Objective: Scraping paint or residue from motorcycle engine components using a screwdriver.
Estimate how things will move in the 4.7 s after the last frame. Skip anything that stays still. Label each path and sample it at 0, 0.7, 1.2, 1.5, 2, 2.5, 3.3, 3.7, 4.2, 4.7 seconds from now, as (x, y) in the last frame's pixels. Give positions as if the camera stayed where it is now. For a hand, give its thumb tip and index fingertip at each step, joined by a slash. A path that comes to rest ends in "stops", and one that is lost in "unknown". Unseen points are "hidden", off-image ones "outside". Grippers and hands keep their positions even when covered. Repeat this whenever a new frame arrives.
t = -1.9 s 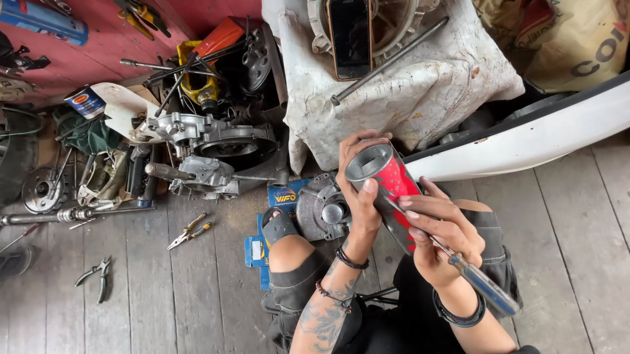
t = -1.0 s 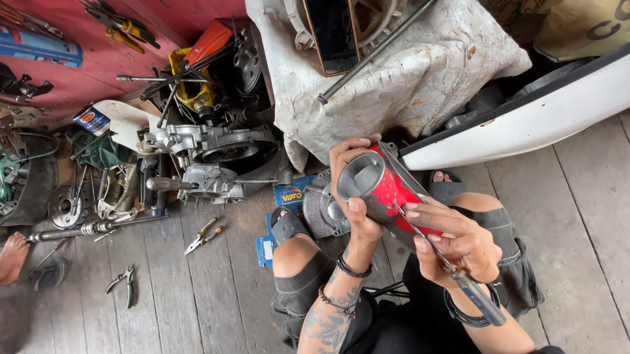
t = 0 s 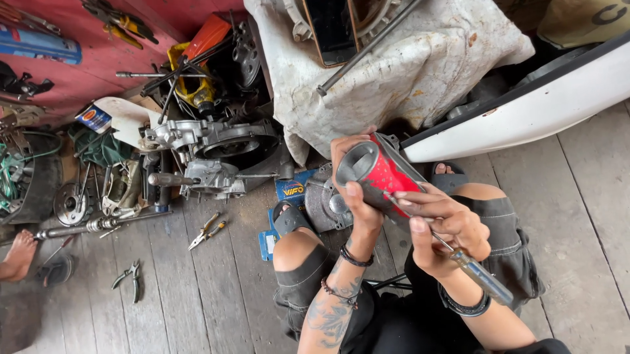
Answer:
screwdriver with blue and clear handle: (455, 254) (453, 244) (447, 241) (444, 239) (447, 237) (445, 242) (446, 242) (447, 238) (448, 239) (457, 234)
left hand: (347, 190)/(371, 148) (350, 188)/(371, 149) (347, 182)/(370, 147) (346, 183)/(369, 147) (352, 178)/(370, 145) (354, 179)/(373, 146) (351, 178)/(372, 146) (352, 181)/(371, 147) (360, 178)/(375, 147) (359, 177)/(376, 146)
right hand: (413, 219)/(424, 232) (410, 210)/(423, 227) (404, 208)/(420, 225) (403, 204)/(417, 222) (405, 203)/(420, 220) (406, 204)/(418, 224) (403, 205)/(413, 222) (402, 200)/(417, 221) (407, 198)/(419, 219) (413, 198)/(427, 219)

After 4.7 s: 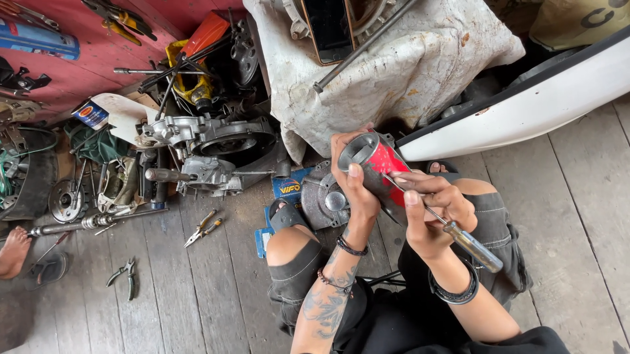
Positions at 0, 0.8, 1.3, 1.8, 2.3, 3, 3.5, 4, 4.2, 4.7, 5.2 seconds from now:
screwdriver with blue and clear handle: (447, 224) (445, 222) (443, 223) (438, 231) (438, 231) (444, 231) (429, 230) (432, 229) (430, 228) (440, 230) (443, 231)
right hand: (406, 189)/(418, 209) (404, 182)/(416, 203) (407, 182)/(418, 207) (398, 193)/(412, 211) (396, 192)/(409, 208) (401, 192)/(414, 207) (395, 189)/(405, 206) (396, 186)/(405, 206) (395, 188)/(405, 209) (401, 190)/(413, 210) (401, 191)/(413, 213)

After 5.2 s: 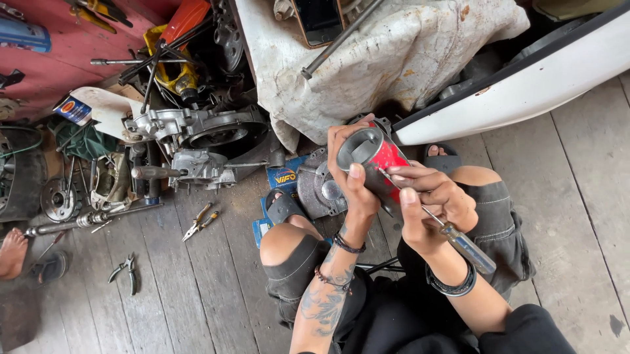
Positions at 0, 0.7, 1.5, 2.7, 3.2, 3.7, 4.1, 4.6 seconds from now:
gray metal engine cover with chipped red paint: (377, 165) (383, 160) (385, 161) (391, 162) (387, 170) (369, 189) (370, 183) (388, 166)
screwdriver with blue and clear handle: (444, 226) (434, 237) (444, 230) (445, 212) (503, 217) (479, 232) (465, 231) (465, 224)
left hand: (356, 170)/(371, 134) (366, 163)/(382, 129) (363, 158)/(384, 125) (386, 167)/(386, 129) (353, 146)/(384, 123) (330, 148)/(364, 118) (322, 159)/(339, 130) (393, 153)/(363, 123)
right hand: (399, 186)/(412, 207) (402, 195)/(410, 209) (405, 188)/(416, 206) (415, 165)/(420, 183) (478, 187)/(490, 189) (450, 205)/(449, 212) (437, 192)/(445, 205) (438, 182)/(449, 200)

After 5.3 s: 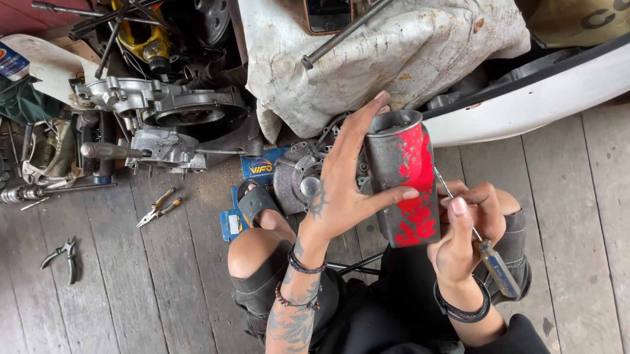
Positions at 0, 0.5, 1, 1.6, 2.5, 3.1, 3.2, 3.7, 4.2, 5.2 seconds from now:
gray metal engine cover with chipped red paint: (404, 179) (409, 183) (415, 181) (415, 183) stops
screwdriver with blue and clear handle: (480, 243) (495, 242) (497, 242) (499, 247) (497, 247) (496, 239) (498, 237) (497, 245) (497, 243) (504, 239)
left hand: (420, 193)/(381, 99) (336, 132)/(325, 124) (329, 142)/(348, 155) (313, 169)/(355, 180) (429, 195)/(407, 139) (412, 166)/(404, 126) (417, 171)/(408, 117) (398, 178)/(407, 122) (389, 182)/(405, 125) (386, 179)/(398, 131)
right hand: (458, 201)/(464, 211) (471, 203)/(470, 222) (477, 202)/(477, 220) (476, 205)/(477, 223) (476, 206)/(476, 220) (470, 204)/(478, 223) (476, 204)/(490, 221) (475, 208)/(475, 225) (474, 207)/(477, 222) (481, 208)/(498, 224)

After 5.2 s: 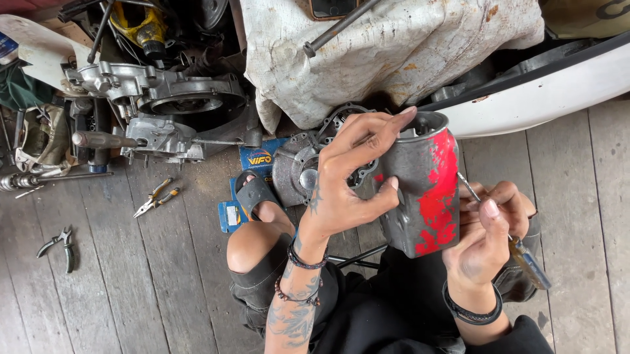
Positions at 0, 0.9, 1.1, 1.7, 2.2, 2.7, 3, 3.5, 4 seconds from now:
gray metal engine cover with chipped red paint: (418, 183) (415, 181) (412, 178) (412, 180) (411, 181) (407, 182) (403, 181) (391, 198) (395, 193)
screwdriver with blue and clear handle: (510, 239) (498, 259) (496, 256) (497, 259) (500, 258) (493, 261) (490, 262) (495, 263) (444, 316)
left hand: (392, 176)/(407, 126) (403, 169)/(405, 138) (394, 171)/(408, 136) (395, 171)/(407, 140) (387, 173)/(406, 143) (387, 165)/(392, 158) (379, 171)/(387, 161) (388, 202)/(393, 121) (356, 231)/(359, 155)
right hand: (487, 206)/(505, 223) (477, 216)/(481, 230) (476, 216)/(476, 227) (477, 216)/(477, 229) (481, 218)/(482, 230) (473, 223)/(480, 234) (473, 222)/(478, 233) (468, 226)/(472, 236) (434, 272)/(423, 260)

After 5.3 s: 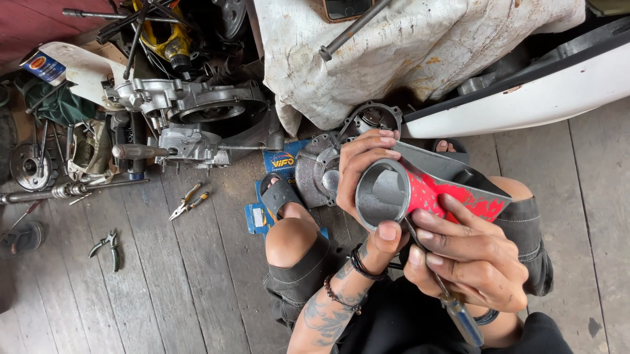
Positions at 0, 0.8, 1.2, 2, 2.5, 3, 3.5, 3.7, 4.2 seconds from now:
gray metal engine cover with chipped red paint: (423, 192) (427, 180) (423, 167) (416, 167) (425, 163) (424, 164) (420, 161) (419, 164) (428, 158)
screwdriver with blue and clear handle: (446, 295) (440, 263) (444, 248) (455, 245) (454, 251) (460, 261) (430, 256) (450, 254) (455, 262)
left hand: (399, 229)/(362, 166) (378, 179)/(394, 139) (378, 166)/(392, 126) (378, 183)/(397, 132) (372, 173)/(403, 132) (367, 176)/(400, 136) (363, 172)/(397, 134) (362, 178)/(397, 137) (361, 154)/(392, 130)
right hand: (411, 249)/(437, 269) (403, 208)/(420, 233) (400, 188)/(417, 209) (402, 186)/(420, 208) (412, 189)/(427, 213) (414, 197)/(428, 225) (403, 192)/(406, 217) (406, 194)/(422, 220) (409, 201)/(423, 223)

